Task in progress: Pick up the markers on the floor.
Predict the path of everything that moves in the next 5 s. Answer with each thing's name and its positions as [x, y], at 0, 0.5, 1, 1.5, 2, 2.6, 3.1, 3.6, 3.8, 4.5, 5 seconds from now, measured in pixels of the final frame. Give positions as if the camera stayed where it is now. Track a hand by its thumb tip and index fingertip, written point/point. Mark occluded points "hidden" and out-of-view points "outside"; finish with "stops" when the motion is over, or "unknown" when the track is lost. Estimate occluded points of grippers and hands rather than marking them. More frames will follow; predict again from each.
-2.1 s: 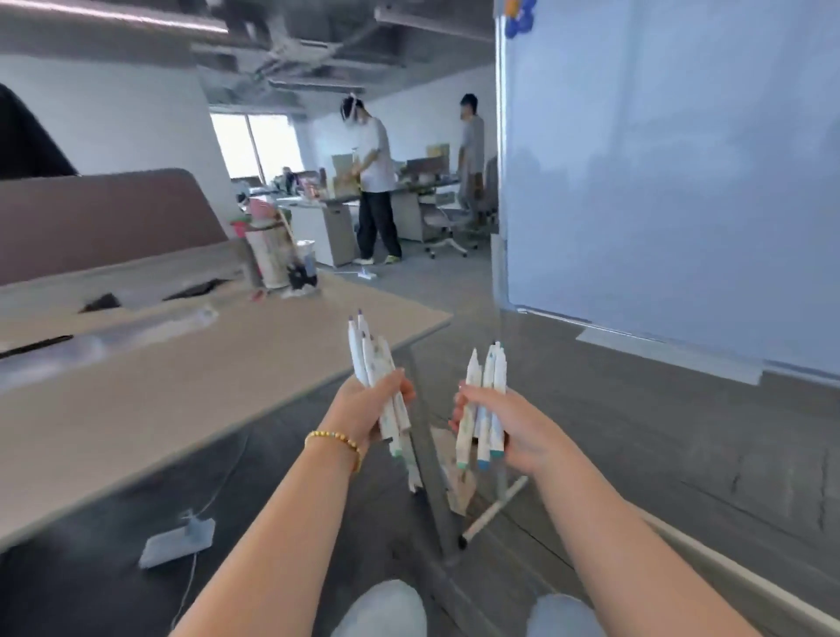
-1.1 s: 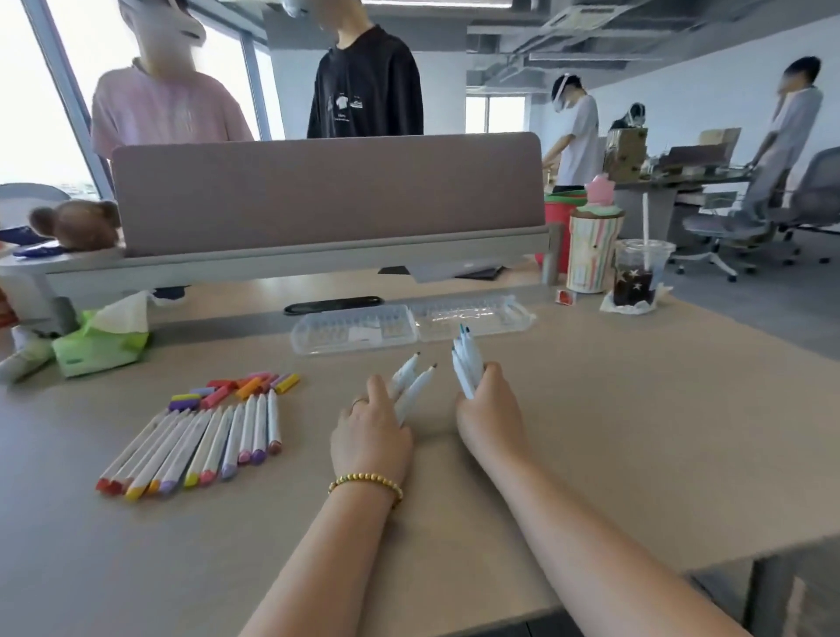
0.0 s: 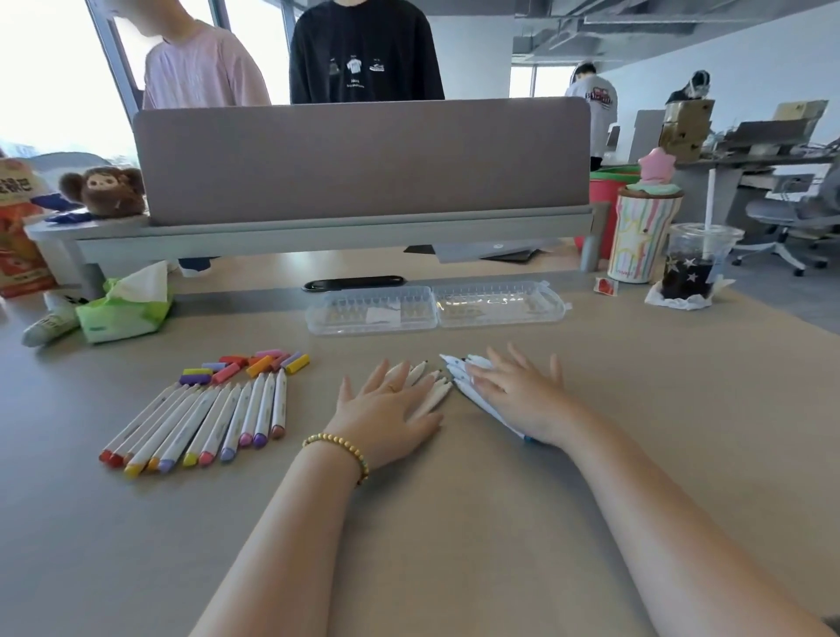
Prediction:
bunch of white markers (green and brown ends): [420, 390] [410, 402] [419, 396] [401, 383] [406, 393] [406, 393] hidden hidden hidden hidden hidden
bunch of white markers (blue and teal ends): [479, 394] [493, 394] [475, 399] [459, 393] [476, 389] [476, 389] hidden hidden hidden hidden hidden
left hand: [438, 404]/[434, 364] [393, 347]/[395, 333] [428, 380]/[418, 350] [426, 401]/[429, 369] [505, 440]/[487, 396] outside outside outside outside outside outside
right hand: [475, 369]/[463, 355] [525, 337]/[524, 382] [465, 373]/[463, 350] [455, 412]/[460, 365] [570, 439]/[571, 428] unknown

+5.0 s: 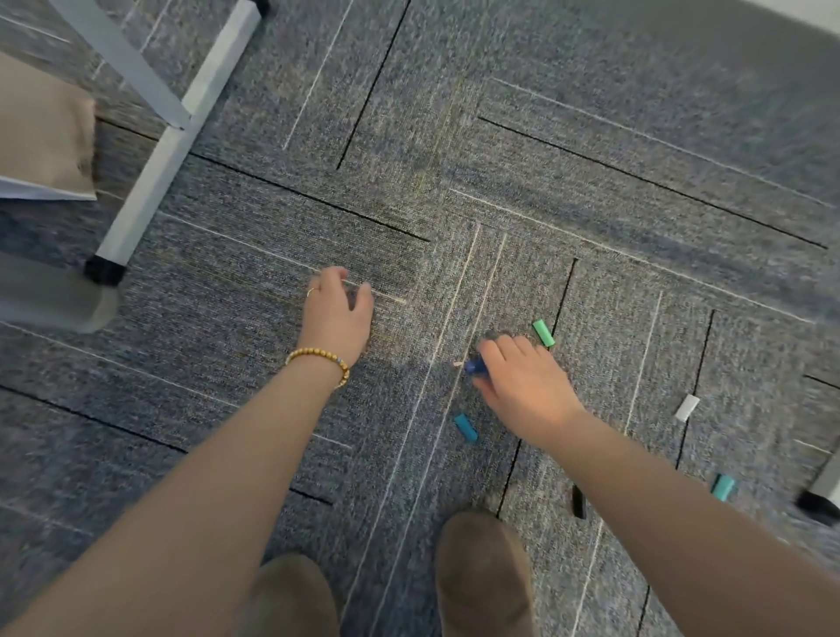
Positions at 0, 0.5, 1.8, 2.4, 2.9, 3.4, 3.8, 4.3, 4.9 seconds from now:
light blue cap: [301, 336] [301, 336] [301, 336] [301, 336] [614, 450] [785, 493] [794, 506] [735, 452] [710, 405]
black cap: [579, 502] [579, 502] [579, 502] [579, 502] [579, 502] [579, 502] [579, 502] [583, 495] [552, 430]
left hand: [367, 280]/[346, 268] [370, 325]/[360, 313] [482, 424]/[448, 413] [518, 415]/[538, 396] [525, 437]/[552, 411] [540, 448]/[523, 416] [543, 421]/[543, 396] [577, 478]/[568, 469] [567, 496]/[559, 497]
right hand: [469, 370]/[471, 343] [489, 369]/[472, 351] [582, 409]/[542, 360] [664, 379]/[663, 374] [609, 447]/[614, 427] [723, 464]/[733, 469] [729, 476]/[745, 494] [691, 431]/[690, 441] [674, 392]/[685, 398]

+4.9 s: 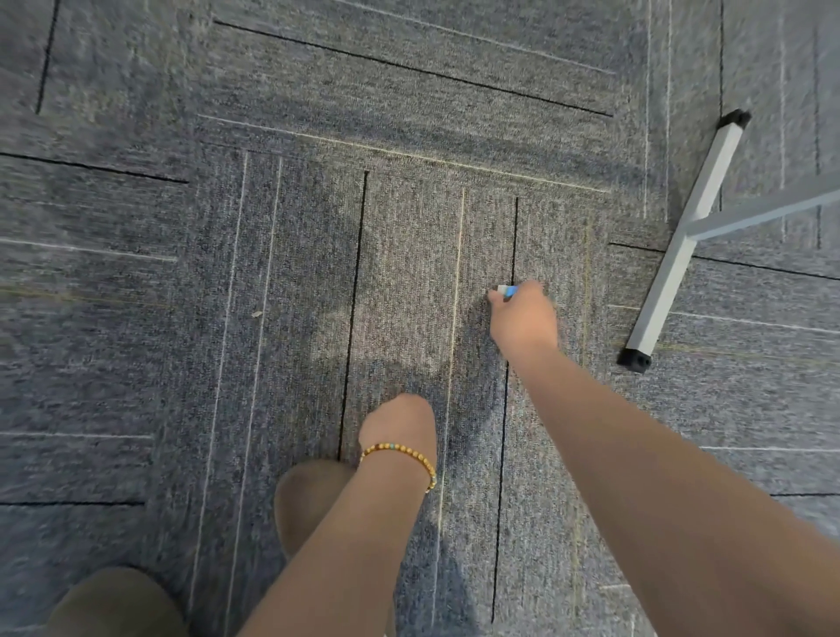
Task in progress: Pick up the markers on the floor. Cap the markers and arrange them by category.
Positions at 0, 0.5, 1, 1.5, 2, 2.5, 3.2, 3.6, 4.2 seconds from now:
off-white cap: [501, 289] [296, 228] hidden hidden hidden hidden hidden hidden hidden
black cap: [285, 351] outside hidden hidden hidden hidden hidden hidden hidden
left hand: [408, 417]/[406, 420] outside unknown
right hand: [496, 289]/[512, 292] [299, 228]/[296, 224] unknown

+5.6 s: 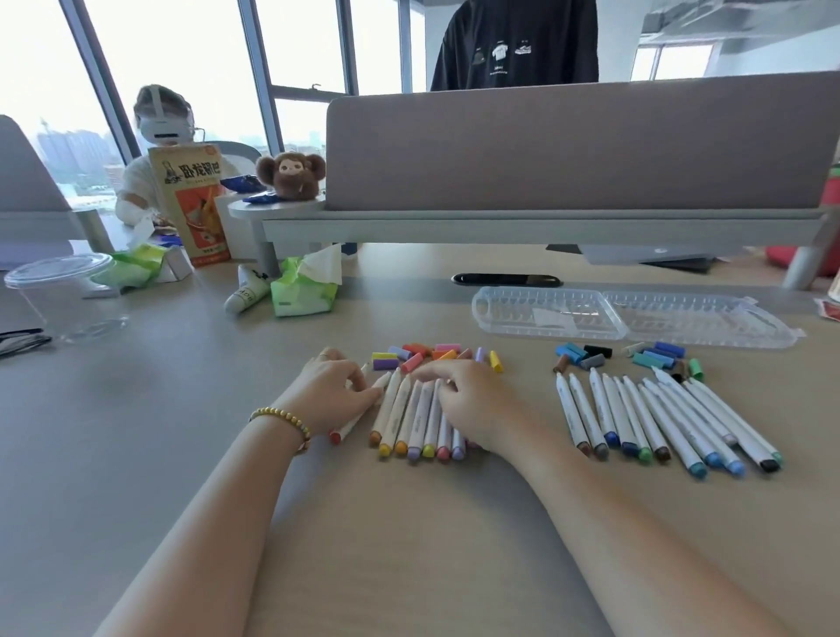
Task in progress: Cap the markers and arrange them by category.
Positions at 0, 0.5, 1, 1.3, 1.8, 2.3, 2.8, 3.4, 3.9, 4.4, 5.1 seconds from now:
white marker with red end: [362, 373] [360, 365] [340, 357] [357, 350] [420, 340] [423, 347] [421, 355] [387, 371] [327, 409] hidden hidden
red cap: [417, 348] [417, 348] [409, 339] [430, 311] [482, 320] [474, 330] [458, 335] [428, 331] [341, 369] hidden hidden
white marker with orange end: [361, 407] [361, 407] [361, 407] [361, 407] [361, 407] [361, 407] [361, 407] [361, 407] [361, 407] [361, 407] [378, 415]
left hand: [383, 384]/[366, 392] [364, 347]/[360, 367] [343, 336]/[348, 353] [364, 329]/[367, 341] [424, 340]/[432, 338] [417, 348]/[430, 348] [422, 352]/[427, 373] [408, 350]/[414, 371] [344, 374]/[314, 400] [390, 382]/[369, 396] [388, 392]/[360, 406]
right hand: [444, 378]/[406, 368] [438, 332]/[426, 334] [397, 343]/[410, 339] [431, 303]/[430, 294] [498, 310]/[488, 307] [486, 318]/[474, 317] [476, 321]/[457, 315] [464, 349]/[437, 319] [500, 353]/[471, 350] [506, 350]/[484, 354] [438, 340]/[437, 343]

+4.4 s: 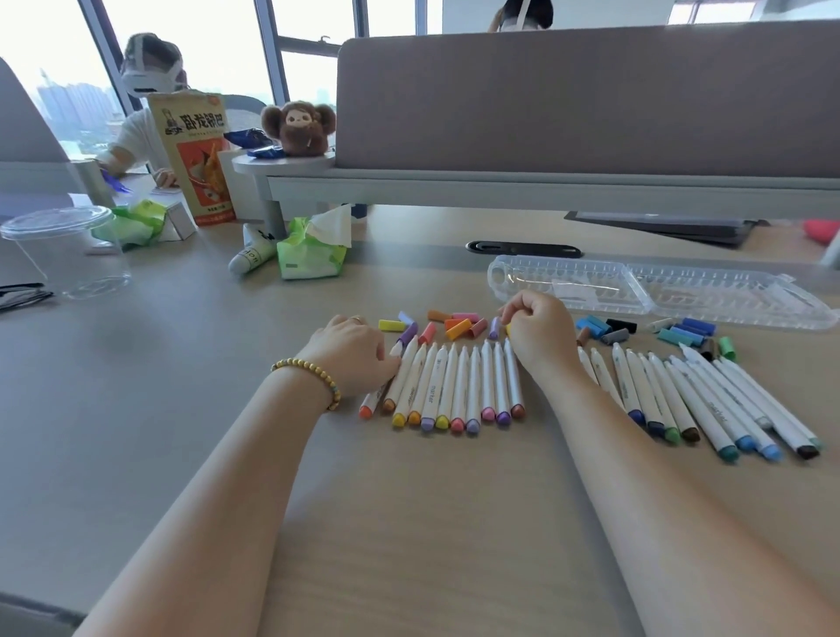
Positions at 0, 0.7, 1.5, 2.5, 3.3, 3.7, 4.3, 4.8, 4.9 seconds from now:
white marker with orange end: [379, 384] [388, 383] [391, 320] [396, 350] [363, 335] [362, 379] hidden hidden hidden
orange cap: [466, 318] [452, 323] [454, 291] [440, 298] [390, 291] [373, 338] hidden hidden hidden
white marker with dusty pink end: [513, 378] [513, 378] [513, 378] [513, 378] [513, 378] [513, 378] [533, 382] [541, 352] [518, 321]
left hand: [402, 349]/[379, 363] [398, 360]/[370, 373] [398, 297]/[409, 315] [421, 322]/[437, 340] [382, 306]/[387, 333] [373, 325]/[350, 355] [443, 349]/[427, 353] [426, 315]/[426, 330] [426, 311]/[436, 328]
right hand: [526, 320]/[502, 324] [452, 308]/[450, 311] [460, 287]/[456, 294] [446, 280]/[431, 285] [462, 294]/[433, 271] [503, 314]/[476, 309] [516, 350]/[530, 359] [504, 333]/[537, 345] [499, 303]/[506, 325]

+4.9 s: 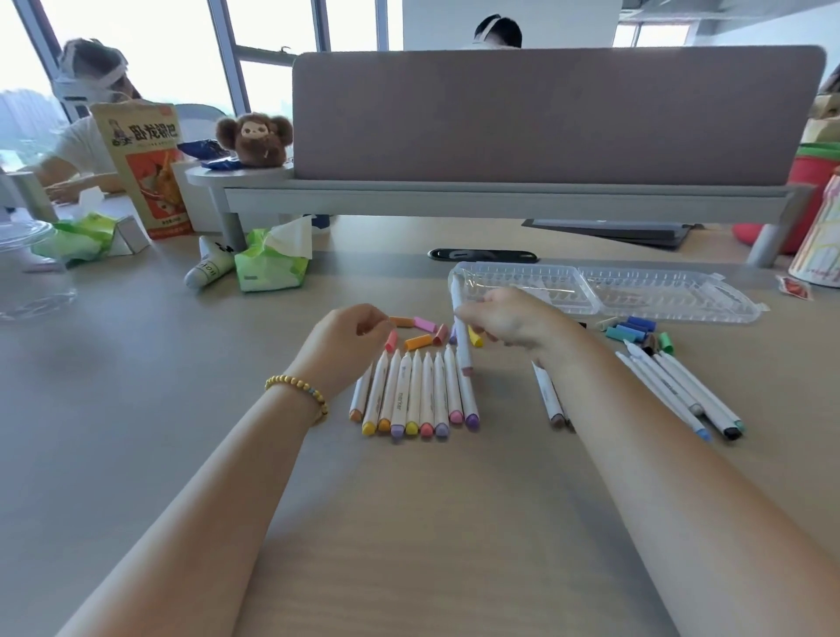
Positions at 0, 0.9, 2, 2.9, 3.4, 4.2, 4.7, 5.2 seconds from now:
white marker with dusty pink end: [461, 324] [343, 306] [379, 329] [324, 329] [320, 366] hidden hidden [297, 389]
dusty pink cap: [441, 335] [442, 336] [440, 281] [325, 274] [327, 342] hidden hidden [319, 347]
white marker with ochre end: [361, 391] [361, 391] [361, 391] [361, 391] [361, 391] [361, 391] [360, 364] [338, 289]
left hand: [386, 318]/[395, 335] [352, 302]/[369, 321] [381, 326]/[403, 331] [332, 299]/[336, 326] [334, 336]/[299, 373] [371, 345]/[340, 362] [368, 360]/[342, 363] [336, 279]/[350, 295]
right hand: [455, 308]/[463, 329] [449, 327]/[430, 327] [455, 262]/[432, 280] [428, 272]/[408, 261] [467, 283]/[446, 279] [411, 346]/[390, 356] [397, 364]/[389, 367] [424, 302]/[413, 306]

